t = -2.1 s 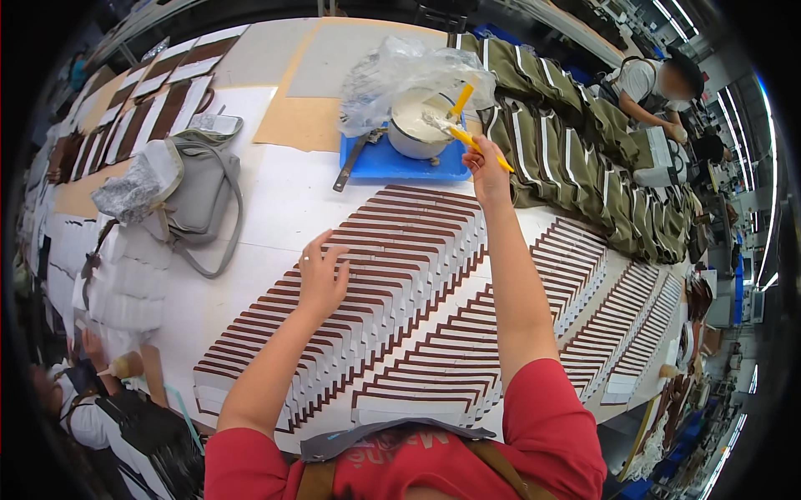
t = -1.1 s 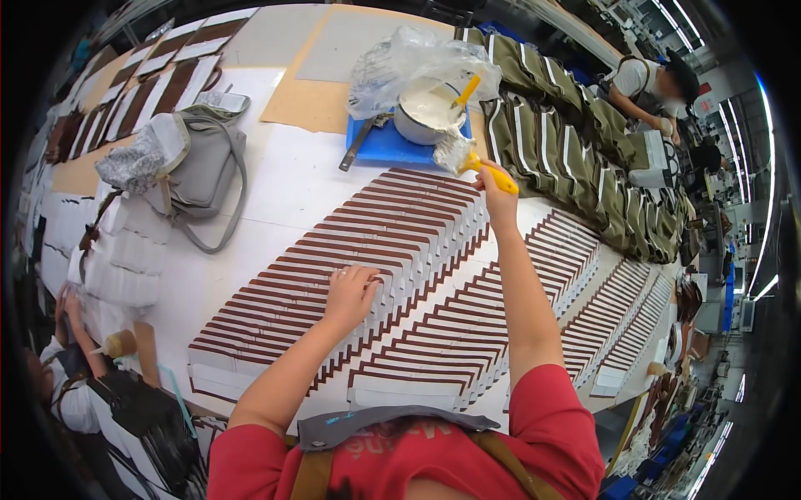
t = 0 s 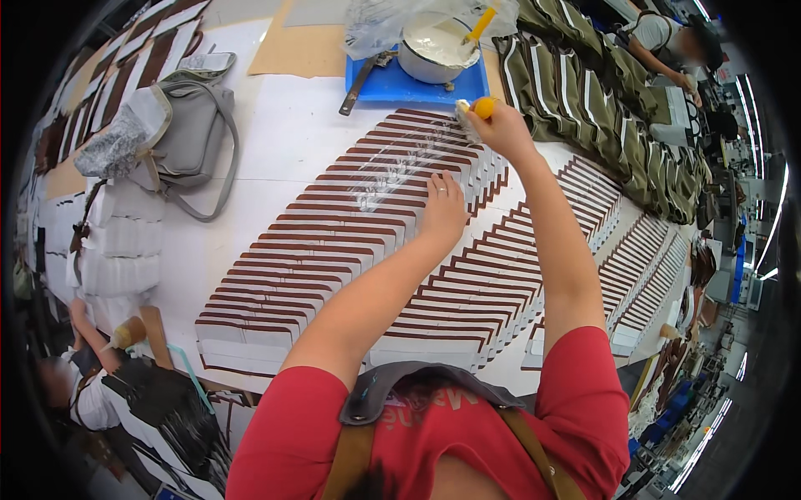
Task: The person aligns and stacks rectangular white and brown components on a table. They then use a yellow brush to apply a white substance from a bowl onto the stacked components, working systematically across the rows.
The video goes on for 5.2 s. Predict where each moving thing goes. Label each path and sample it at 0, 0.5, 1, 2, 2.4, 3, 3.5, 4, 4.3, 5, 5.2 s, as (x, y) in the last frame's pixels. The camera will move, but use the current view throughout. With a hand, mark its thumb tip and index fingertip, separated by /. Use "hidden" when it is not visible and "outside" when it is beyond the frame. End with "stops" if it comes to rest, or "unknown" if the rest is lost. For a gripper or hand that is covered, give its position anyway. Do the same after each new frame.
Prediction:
yellow-handled glue brush: (473, 112) (470, 113) (418, 113) (305, 240) (341, 179) (289, 209) (328, 174) (356, 157) (408, 110) (459, 147) (512, 125)
left hand: (463, 213)/(453, 181) (468, 209)/(454, 181) (468, 206)/(458, 181) (436, 248)/(425, 226) (430, 251)/(421, 228) (427, 244)/(414, 224) (411, 236)/(404, 215) (432, 218)/(426, 194) (435, 215)/(426, 191) (428, 212)/(419, 191) (424, 211)/(422, 190)
right hand: (465, 113)/(473, 112) (463, 114)/(468, 108) (421, 120)/(421, 113) (307, 249)/(309, 238) (328, 178)/(341, 183) (281, 215)/(293, 209) (328, 175)/(335, 167) (354, 164)/(362, 156) (405, 120)/(410, 111) (465, 159)/(464, 150) (512, 130)/(515, 125)

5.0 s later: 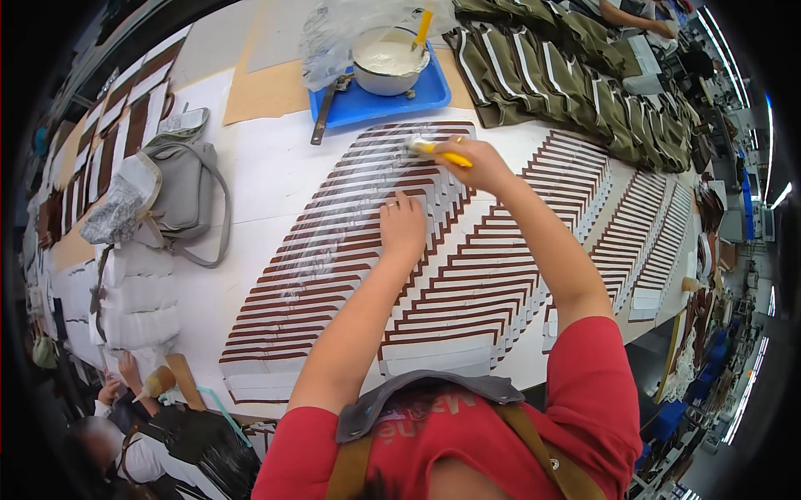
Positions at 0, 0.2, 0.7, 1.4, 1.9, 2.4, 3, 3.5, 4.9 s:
yellow-handled glue brush: (434, 150) (483, 117) (493, 99) (452, 120) (481, 121) (421, 170) (433, 161) (422, 118) (367, 251)
left hand: (421, 218)/(408, 200) (416, 218)/(410, 198) (421, 219)/(409, 202) (422, 219)/(410, 202) (421, 220)/(410, 201) (402, 241)/(395, 226) (380, 257)/(377, 247) (372, 257)/(370, 245) (353, 288)/(352, 280)
right hand: (442, 161)/(440, 151) (484, 122)/(486, 116) (489, 100)/(491, 96) (455, 127)/(456, 120) (472, 125)/(476, 121) (421, 175)/(421, 168) (422, 164)/(429, 159) (417, 119)/(423, 115) (372, 240)/(371, 231)

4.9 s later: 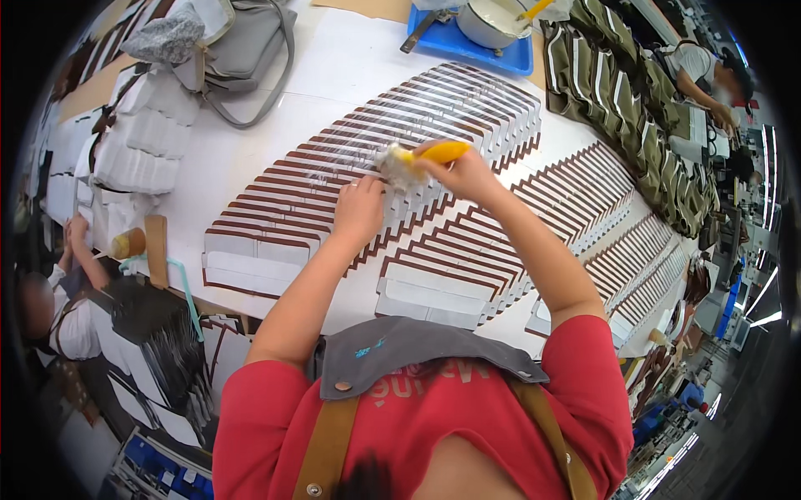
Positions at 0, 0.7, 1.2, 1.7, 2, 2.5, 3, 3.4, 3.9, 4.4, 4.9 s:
yellow-handled glue brush: (419, 159) (451, 134) (483, 133) (467, 146) (465, 148) (454, 144) (442, 118) (440, 122) (317, 135) (275, 170) (285, 148)
left hand: (380, 196)/(382, 188) (361, 210)/(363, 202) (405, 207)/(418, 187) (407, 208)/(422, 195) (408, 210)/(421, 196) (398, 216)/(410, 200) (374, 218)/(383, 201) (358, 216)/(363, 201) (335, 222)/(340, 204) (339, 221)/(340, 207) (302, 236)/(303, 223)
right hand: (430, 150)/(429, 143) (452, 131)/(453, 130) (462, 144)/(461, 132) (446, 172)/(449, 154) (445, 173)/(446, 154) (446, 168)/(438, 147) (435, 128)/(442, 124) (434, 126)/(437, 120) (315, 138)/(328, 134) (282, 160)/(294, 152) (286, 153)/(292, 142)

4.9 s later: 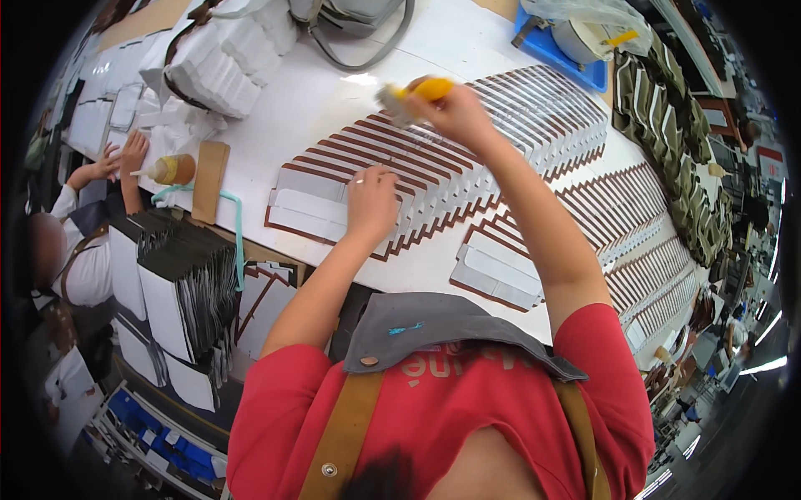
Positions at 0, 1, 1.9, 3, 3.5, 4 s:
yellow-handled glue brush: (411, 96) (325, 142) (324, 163) (374, 149) (356, 176) (376, 150)
left hand: (392, 190)/(396, 176) (371, 199)/(367, 187) (373, 201)/(363, 196) (368, 203)/(359, 201) (366, 205)/(358, 202) (363, 205)/(364, 193)
right hand: (413, 101)/(416, 93) (332, 145)/(326, 139) (334, 155)/(339, 146) (374, 164)/(374, 156) (364, 181)/(362, 169) (380, 149)/(389, 147)

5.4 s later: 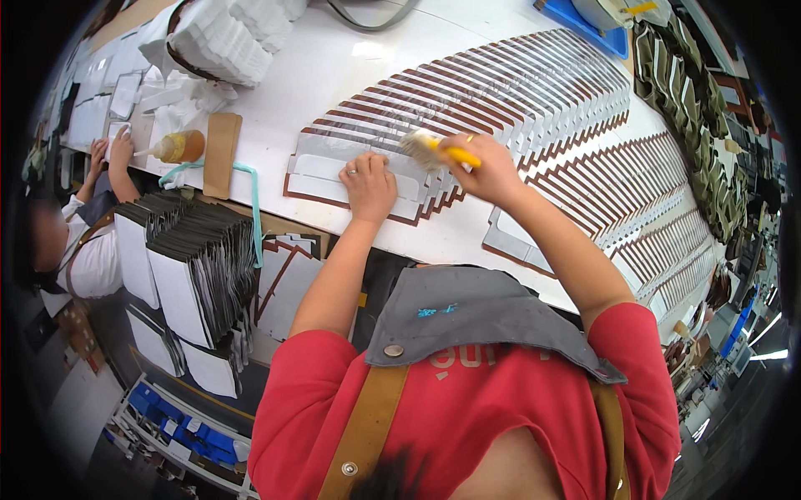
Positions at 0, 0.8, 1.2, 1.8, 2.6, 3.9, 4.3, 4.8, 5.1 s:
yellow-handled glue brush: (438, 149) (484, 133) (549, 112) (506, 107) (377, 72) (307, 124) (346, 102) (462, 60) (573, 95)
left hand: (385, 172)/(384, 162) (386, 168)/(385, 158) (390, 168)/(386, 155) (430, 154)/(432, 139) (435, 154)/(435, 139) (450, 150)/(442, 135) (442, 149)/(434, 126) (433, 154)/(436, 135) (429, 153)/(432, 137)
right hand: (445, 161)/(443, 153) (483, 140)/(485, 135) (540, 114)/(541, 111) (510, 112)/(510, 106) (379, 85)/(372, 75) (325, 131)/(321, 125) (355, 119)/(346, 109) (467, 65)/(472, 63) (566, 92)/(570, 92)

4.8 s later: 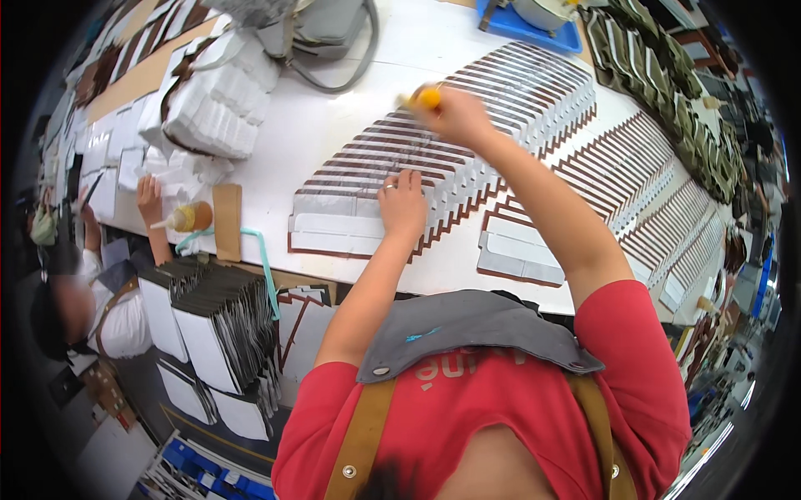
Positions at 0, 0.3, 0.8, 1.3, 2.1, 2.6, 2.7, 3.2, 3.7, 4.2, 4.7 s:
yellow-handled glue brush: (419, 101) (533, 105) (560, 94) (588, 79) (519, 40) (542, 51) (561, 56) (593, 70) (633, 100) (624, 103) (625, 123)
left hand: (417, 193)/(416, 175) (413, 193)/(412, 177) (446, 162)/(442, 153) (487, 130)/(487, 119) (494, 115)/(492, 109) (494, 112)/(492, 107) (494, 111)/(493, 107) (493, 109)/(490, 107) (520, 114)/(520, 104) (542, 125)/(545, 119) (535, 133)/(543, 123)
right hand: (424, 106)/(429, 102) (525, 104)/(530, 103) (554, 91)/(558, 97) (581, 80)/(582, 79) (516, 45)/(519, 45) (547, 62)/(540, 52) (563, 66)/(557, 56) (595, 77)/(594, 71) (635, 96)/(632, 100) (623, 96)/(623, 104) (619, 121)/(618, 120)

